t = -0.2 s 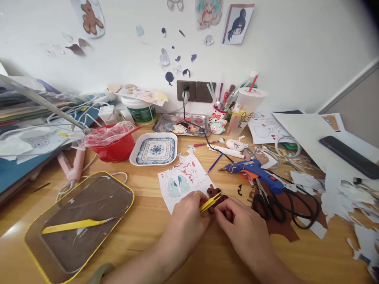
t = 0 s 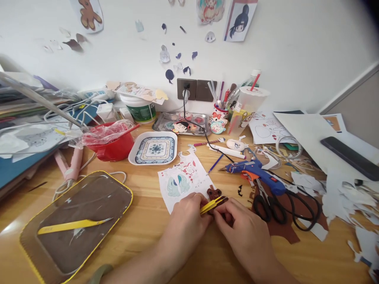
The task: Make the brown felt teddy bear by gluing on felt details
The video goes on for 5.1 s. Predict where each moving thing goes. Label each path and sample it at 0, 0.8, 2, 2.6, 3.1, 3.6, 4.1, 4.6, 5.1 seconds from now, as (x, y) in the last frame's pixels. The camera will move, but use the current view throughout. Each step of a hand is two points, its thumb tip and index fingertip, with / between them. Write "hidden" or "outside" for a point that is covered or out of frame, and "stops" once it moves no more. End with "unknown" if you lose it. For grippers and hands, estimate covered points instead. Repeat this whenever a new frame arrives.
brown felt teddy bear: (216, 198) (217, 200) (219, 200) (220, 202) (221, 204) (226, 198) (224, 194) stops
yellow straight tweezers: (211, 205) (209, 205) (211, 204) (208, 198) (208, 200) (199, 188) (200, 189) (203, 190) (204, 190)
left hand: (205, 212)/(209, 209) (205, 215)/(208, 212) (209, 208)/(210, 208) (208, 204)/(211, 213) (207, 208)/(210, 212) (204, 192)/(203, 206) (212, 193)/(211, 203) (223, 203)/(214, 197) (224, 205)/(214, 199)
right hand: (217, 212)/(219, 218) (222, 216)/(212, 215) (225, 215)/(216, 216) (230, 222)/(220, 214) (226, 225)/(216, 217) (245, 213)/(240, 195) (236, 207)/(239, 185) (238, 207)/(247, 184) (237, 207)/(247, 184)

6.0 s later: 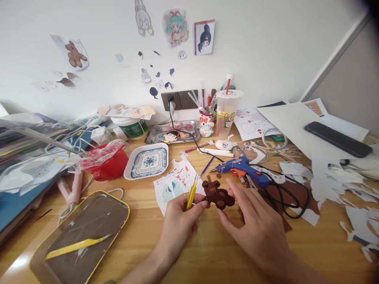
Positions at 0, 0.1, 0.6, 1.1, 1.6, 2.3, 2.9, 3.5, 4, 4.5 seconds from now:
brown felt teddy bear: (217, 195) (216, 195) (218, 208) stops
yellow straight tweezers: (192, 193) (191, 194) (172, 173) (188, 187) (171, 194) (206, 213) (184, 190) (210, 192) (231, 187) (224, 186)
blue hot glue gun: (242, 166) (242, 166) (242, 166) (242, 166) (240, 165) (291, 139) (292, 157) (267, 165) (250, 167) (252, 167)
left hand: (207, 200)/(206, 201) (207, 200)/(205, 201) (177, 180)/(183, 180) (192, 191)/(197, 197) (168, 203)/(171, 196) (208, 219)/(212, 222) (202, 195)/(203, 204) (228, 197)/(227, 206) (241, 193)/(244, 190) (239, 191)/(240, 193)
right hand: (224, 205)/(228, 180) (224, 205)/(228, 180) (219, 221)/(224, 195) (228, 212)/(223, 215) (243, 173)/(254, 172) (288, 149)/(297, 169) (277, 167)/(272, 166) (249, 180)/(248, 180) (245, 188)/(242, 181) (246, 189)/(244, 183)

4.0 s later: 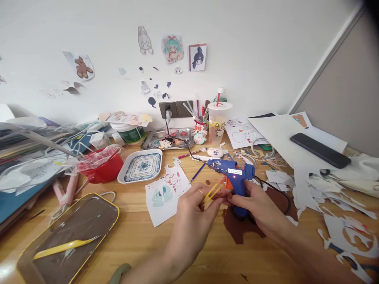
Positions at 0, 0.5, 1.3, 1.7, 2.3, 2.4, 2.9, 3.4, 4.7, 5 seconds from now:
yellow straight tweezers: (213, 192) (207, 191) (216, 206) (214, 203) (214, 204) (213, 204) (213, 203) (204, 197) (192, 197) (192, 196)
blue hot glue gun: (234, 174) (235, 173) (241, 171) (238, 173) (239, 174) (238, 174) (237, 175) (254, 176) (265, 200) (266, 200)
small brown felt oval: hidden hidden hidden hidden hidden hidden hidden (209, 184) (196, 179) (196, 179)
left hand: (221, 197)/(224, 195) (221, 195)/(222, 198) (211, 216)/(212, 196) (208, 214)/(211, 195) (212, 214)/(213, 199) (211, 214)/(213, 200) (209, 214)/(211, 202) (202, 197)/(212, 204) (190, 192)/(200, 200) (190, 192)/(199, 201)
right hand: (226, 193)/(225, 187) (226, 194)/(226, 189) (227, 187)/(230, 183) (225, 189)/(230, 189) (225, 190)/(228, 191) (224, 191)/(228, 191) (224, 191)/(226, 192) (240, 179)/(237, 193) (248, 210)/(249, 220) unknown

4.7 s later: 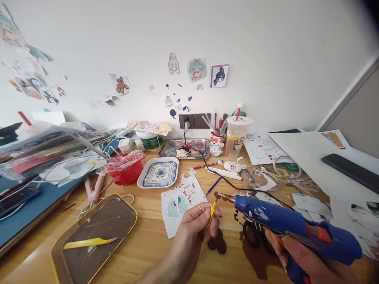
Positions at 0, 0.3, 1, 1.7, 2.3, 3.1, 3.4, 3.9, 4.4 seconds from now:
yellow straight tweezers: (212, 213) (212, 213) (212, 214) (213, 213) (214, 212) (214, 211) (212, 210) (202, 204) (183, 237)
blue hot glue gun: (296, 230) (297, 231) (299, 233) (295, 229) (292, 231) (292, 229) (291, 228) (286, 207) (244, 207)
small brown felt oval: (216, 195) (216, 195) (215, 196) (217, 198) (218, 197) (218, 196) (216, 194) (205, 188) (195, 235)
left hand: (209, 207)/(220, 218) (209, 208)/(219, 219) (209, 208)/(217, 221) (210, 209)/(218, 222) (210, 209)/(219, 220) (211, 208)/(220, 220) (209, 208)/(217, 220) (201, 200)/(208, 211) (175, 244)/(182, 248)

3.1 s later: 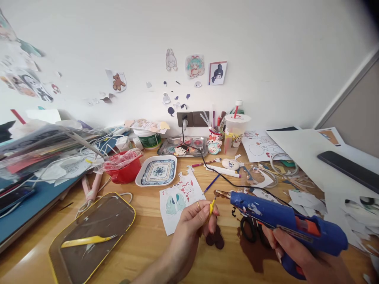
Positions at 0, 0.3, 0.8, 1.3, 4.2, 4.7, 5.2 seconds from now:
brown felt teddy bear: (216, 238) (216, 238) (216, 238) (216, 238) (211, 222) (214, 219) (213, 219)
yellow straight tweezers: (211, 207) (209, 207) (199, 201) (181, 234) hidden (184, 241) (189, 246)
blue hot glue gun: (287, 223) (286, 223) (281, 203) (241, 203) (244, 208) stops
small brown felt oval: (216, 192) (213, 191) (203, 185) (192, 231) hidden hidden hidden
left hand: (209, 205)/(217, 216) (207, 204)/(215, 217) (198, 197)/(206, 207) (173, 240)/(180, 244) unknown
right hand: (267, 228)/(271, 245) (268, 228)/(273, 246) (267, 208)/(265, 216) (250, 209)/(242, 199) (232, 253)/(215, 241) (235, 252)/(221, 239) (234, 252)/(221, 241)

